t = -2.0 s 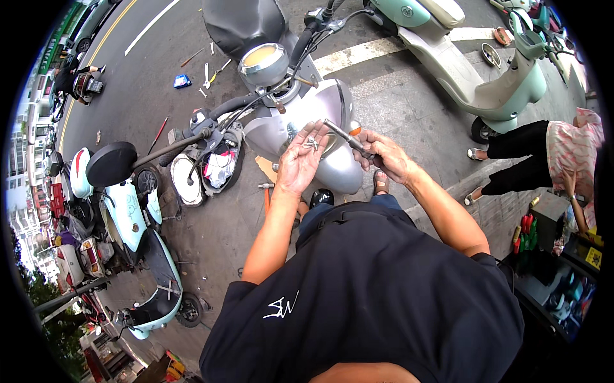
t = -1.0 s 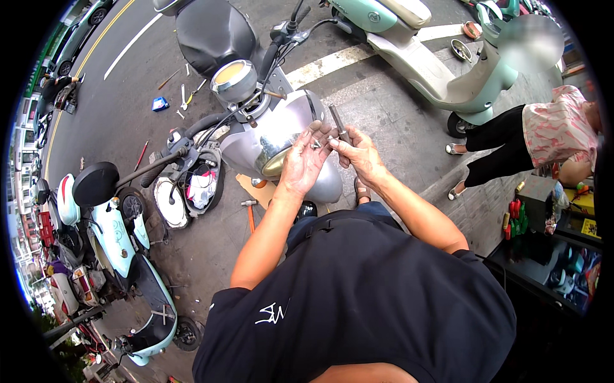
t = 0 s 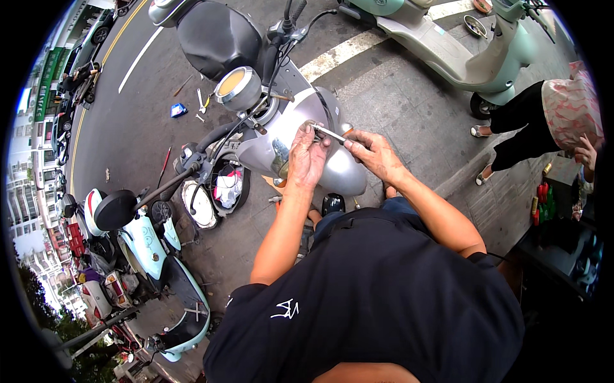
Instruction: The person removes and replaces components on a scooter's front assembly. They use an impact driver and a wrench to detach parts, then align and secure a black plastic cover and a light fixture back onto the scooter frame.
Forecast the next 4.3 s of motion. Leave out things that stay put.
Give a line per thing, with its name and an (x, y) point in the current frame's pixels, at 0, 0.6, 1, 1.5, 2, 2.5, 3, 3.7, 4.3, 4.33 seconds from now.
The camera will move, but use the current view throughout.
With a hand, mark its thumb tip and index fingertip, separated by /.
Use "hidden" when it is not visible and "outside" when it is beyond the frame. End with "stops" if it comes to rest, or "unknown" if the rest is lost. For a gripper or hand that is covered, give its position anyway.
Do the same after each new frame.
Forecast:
long metal socket extension bar: (330, 134) (303, 126) (290, 112) (286, 110) (279, 109) (277, 105) hidden hidden (277, 106) (277, 107)
small silver bolts: (318, 139) (291, 137) (270, 159) hidden hidden hidden (246, 168) hidden hidden hidden
left hand: (307, 128)/(312, 122) (276, 123)/(285, 117) (247, 139)/(270, 137) (260, 126)/(269, 126) (262, 127)/(269, 126) (264, 122)/(274, 124) (242, 147)/(250, 142) (247, 65)/(234, 68) (246, 66)/(230, 69) (244, 67)/(229, 70)
right hand: (347, 144)/(346, 145) (320, 138)/(312, 123) (302, 121)/(296, 109) (296, 119)/(292, 108) (288, 116)/(286, 105) (286, 113)/(282, 100) (281, 112)/(283, 99) (280, 116)/(278, 105) (278, 117)/(286, 106) (281, 119)/(288, 106)

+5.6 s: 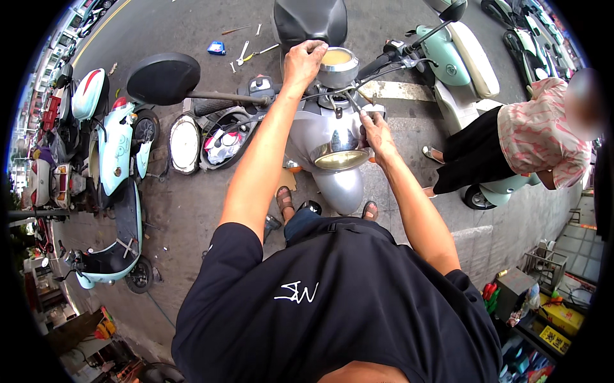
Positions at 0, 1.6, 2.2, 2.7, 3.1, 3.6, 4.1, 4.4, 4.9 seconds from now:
left hand: (327, 45)/(322, 44) (316, 43)/(318, 40) (276, 160)/(282, 160) (256, 237)/(259, 235) (255, 224)/(258, 222) (235, 194)/(237, 192) (246, 211)/(248, 210) (250, 237)/(254, 234) (263, 250)/(265, 247)
right hand: (367, 112)/(359, 118) (365, 114)/(355, 122) (367, 112)/(359, 119) (381, 105)/(375, 109) (381, 112)/(374, 118) (381, 135)/(384, 137) (361, 277)/(361, 277) (358, 328)/(358, 329) (334, 303)/(333, 305)

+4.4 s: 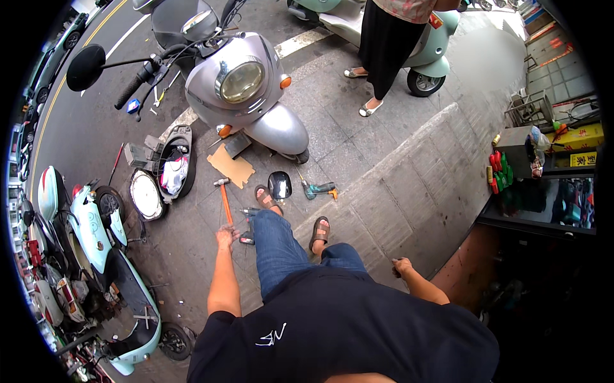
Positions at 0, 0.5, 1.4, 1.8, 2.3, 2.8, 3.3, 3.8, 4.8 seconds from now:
blue and black cordless impact driver: (249, 224) (249, 224) (251, 225) (258, 224) (287, 224) (282, 169) (257, 83) (285, 52) (279, 54)
left hand: (231, 227)/(232, 223) (250, 234)/(251, 231) (254, 229)/(242, 227) (262, 226)/(254, 225) (284, 224)/(286, 220) (279, 167)/(280, 161) (229, 70)/(240, 70) (216, 61)/(224, 62) (218, 60)/(225, 61)
right hand: (392, 255)/(393, 257) (347, 241)/(348, 245) (308, 260)/(308, 264) (303, 260)/(306, 263) (287, 230)/(288, 221) (281, 168)/(283, 152) (265, 80)/(271, 73) (281, 61)/(281, 56) (282, 67)/(279, 54)

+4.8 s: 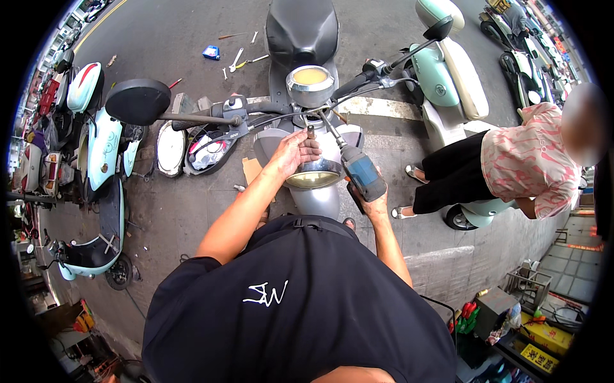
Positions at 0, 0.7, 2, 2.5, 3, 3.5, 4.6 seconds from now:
long metal socket extension bar: (331, 128) (332, 125) (333, 128) (333, 136) (321, 136) (316, 133) (301, 131)
blue and black cordless impact driver: (362, 174) (367, 161) (367, 175) (354, 200) (337, 188) (320, 181) (298, 179)
left hand: (304, 131)/(310, 136) (304, 134)/(312, 141) (316, 148)/(326, 150) (343, 136)/(353, 143) (333, 134)/(345, 137) (335, 139)/(346, 141) (337, 134)/(350, 138)
right hand: (355, 183)/(362, 169) (350, 184)/(359, 169) (365, 172)/(368, 153) (366, 185)/(374, 166) (360, 177)/(366, 160) (361, 180)/(366, 166) (368, 174)/(373, 158)

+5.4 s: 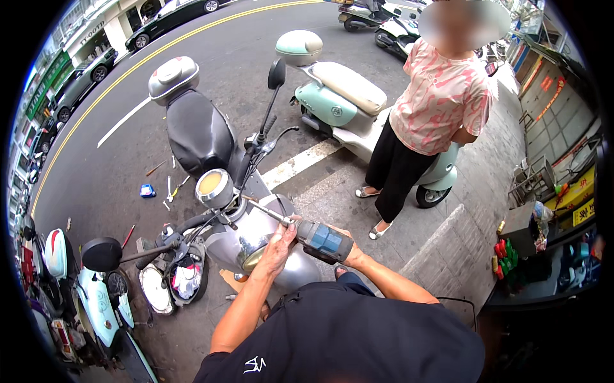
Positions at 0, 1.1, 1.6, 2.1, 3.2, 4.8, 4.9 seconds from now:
long metal socket extension bar: (269, 212) (207, 311) (211, 356) (224, 343) (232, 326) stops
blue and black cordless impact driver: (322, 240) (261, 298) (231, 342) (247, 347) (252, 337) stops
left hand: (290, 226)/(298, 220) (260, 314)/(247, 284) (220, 335)/(225, 333) (242, 337)/(246, 345) (322, 347)/(324, 343) (255, 303)/(256, 299) (259, 301)/(259, 297)
right hand: (319, 252)/(315, 234) (300, 230)/(297, 222) (267, 220)/(273, 206) (295, 184)/(291, 168) (275, 300)/(275, 292) (303, 308)/(304, 310) (303, 306)/(304, 308)

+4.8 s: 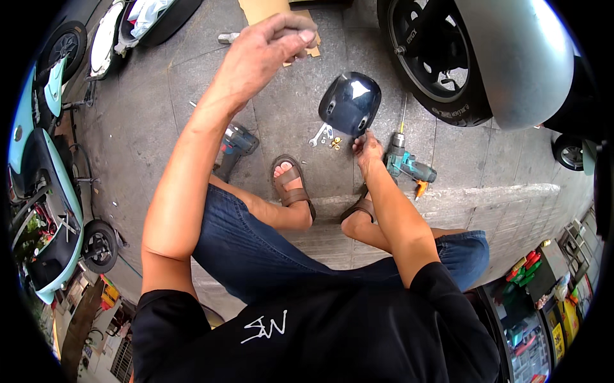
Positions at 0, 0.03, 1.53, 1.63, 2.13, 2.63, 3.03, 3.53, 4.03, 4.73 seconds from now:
glossy black plastic cover: (349, 103) (349, 103) (349, 103) (349, 103) (349, 103) (349, 103) (359, 67) (360, 74) (396, 84) (342, 119)
small brass and silver eyelet bracket: hidden hidden (349, 116) (352, 97) (353, 71) (351, 105) (356, 106) (337, 70) (336, 59) hidden
left hand: (301, 41)/(305, 35) (318, 40)/(320, 34) (362, 75)/(359, 65) (351, 80)/(345, 70) (350, 58)/(347, 63) (312, 78)/(313, 88) (332, 73)/(339, 80) (315, 57)/(318, 51) (321, 61)/(322, 51) (329, 67)/(326, 55)
right hand: (366, 129)/(363, 133) (367, 125)/(365, 129) (354, 115)/(353, 114) (357, 101)/(355, 97) (358, 71)/(355, 72) (355, 103)/(352, 106) (362, 105)/(359, 105) (345, 69)/(340, 65) (352, 61)/(351, 51) (336, 63)/(339, 54)

